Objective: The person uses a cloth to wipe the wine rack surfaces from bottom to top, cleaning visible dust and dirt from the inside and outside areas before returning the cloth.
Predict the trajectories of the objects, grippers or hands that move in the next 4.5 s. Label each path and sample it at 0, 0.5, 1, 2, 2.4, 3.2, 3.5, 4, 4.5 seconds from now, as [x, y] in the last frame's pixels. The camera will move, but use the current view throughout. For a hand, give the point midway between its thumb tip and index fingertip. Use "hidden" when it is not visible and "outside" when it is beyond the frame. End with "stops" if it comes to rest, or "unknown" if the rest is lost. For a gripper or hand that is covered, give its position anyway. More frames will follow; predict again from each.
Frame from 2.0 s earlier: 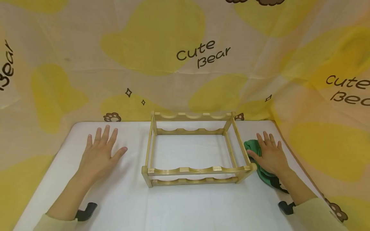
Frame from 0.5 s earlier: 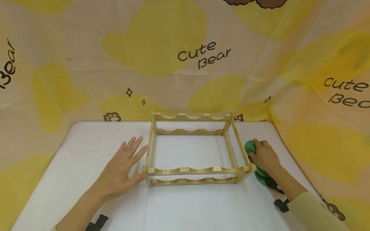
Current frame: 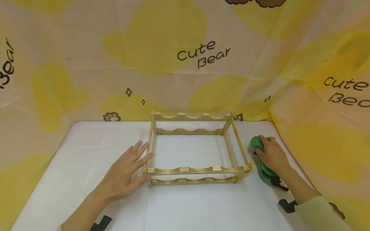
green cleaning cloth: [265, 162] [270, 159] [272, 158] [263, 166] [257, 174] [237, 190] [234, 191] [231, 191] [227, 190]
right hand: [257, 143] [264, 139] [266, 139] [255, 150] [249, 165] [221, 196] [216, 195] [211, 194] [208, 193]

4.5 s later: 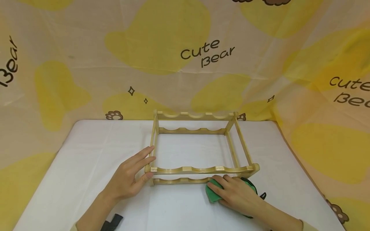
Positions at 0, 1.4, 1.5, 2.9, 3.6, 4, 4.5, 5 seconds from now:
green cleaning cloth: [230, 191] [185, 190] [182, 190] [213, 189] [233, 189] [247, 190] [253, 191] [259, 189]
right hand: [211, 193] [167, 195] [164, 195] [193, 191] [213, 193] [226, 191] [234, 192] [241, 190]

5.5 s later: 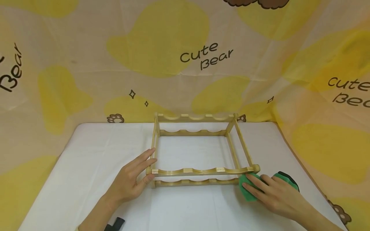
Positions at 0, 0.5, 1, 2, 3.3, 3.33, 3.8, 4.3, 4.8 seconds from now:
green cleaning cloth: [267, 186] [263, 184] [245, 183] [203, 180] [197, 182] [198, 182] [215, 182] [234, 183] [256, 182]
right hand: [248, 191] [245, 188] [229, 187] [183, 184] [174, 186] [175, 186] [195, 184] [214, 185] [235, 184]

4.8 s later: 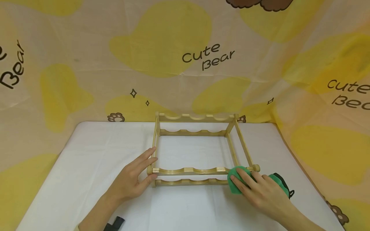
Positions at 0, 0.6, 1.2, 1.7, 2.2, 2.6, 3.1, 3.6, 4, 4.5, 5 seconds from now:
green cleaning cloth: [257, 182] [270, 172] [251, 131] [229, 120] [204, 120] [194, 126] [188, 137] [184, 142] [194, 142] [205, 141] [197, 142]
left hand: [155, 168] [154, 168] [153, 169] [153, 173] stops
right hand: [236, 183] [248, 172] [230, 133] [209, 121] [185, 120] [173, 129] [169, 142] [168, 149] [180, 147] [191, 146] [182, 148]

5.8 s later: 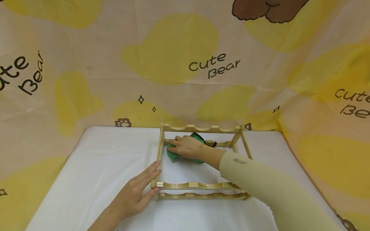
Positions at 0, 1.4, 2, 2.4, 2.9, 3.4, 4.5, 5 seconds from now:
green cleaning cloth: [186, 148] [191, 139] [204, 137] [218, 137] [227, 137] [221, 136] [194, 136] [186, 137]
right hand: [170, 153] [173, 140] [186, 139] [199, 139] [208, 139] [202, 139] [175, 138] [166, 138]

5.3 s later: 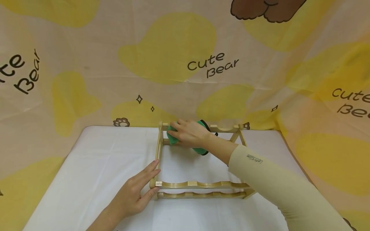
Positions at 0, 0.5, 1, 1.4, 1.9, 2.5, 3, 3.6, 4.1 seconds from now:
green cleaning cloth: [188, 136] [199, 136] [214, 136] [225, 135] [230, 135] [237, 136] [254, 132] [277, 137] [280, 146]
left hand: [157, 180] [157, 179] [157, 179] [157, 179] [156, 181] [158, 182] [158, 181] [154, 177] [155, 169]
right hand: [170, 137] [180, 137] [195, 139] [205, 137] [211, 135] [216, 136] [236, 127] [262, 129] [265, 137]

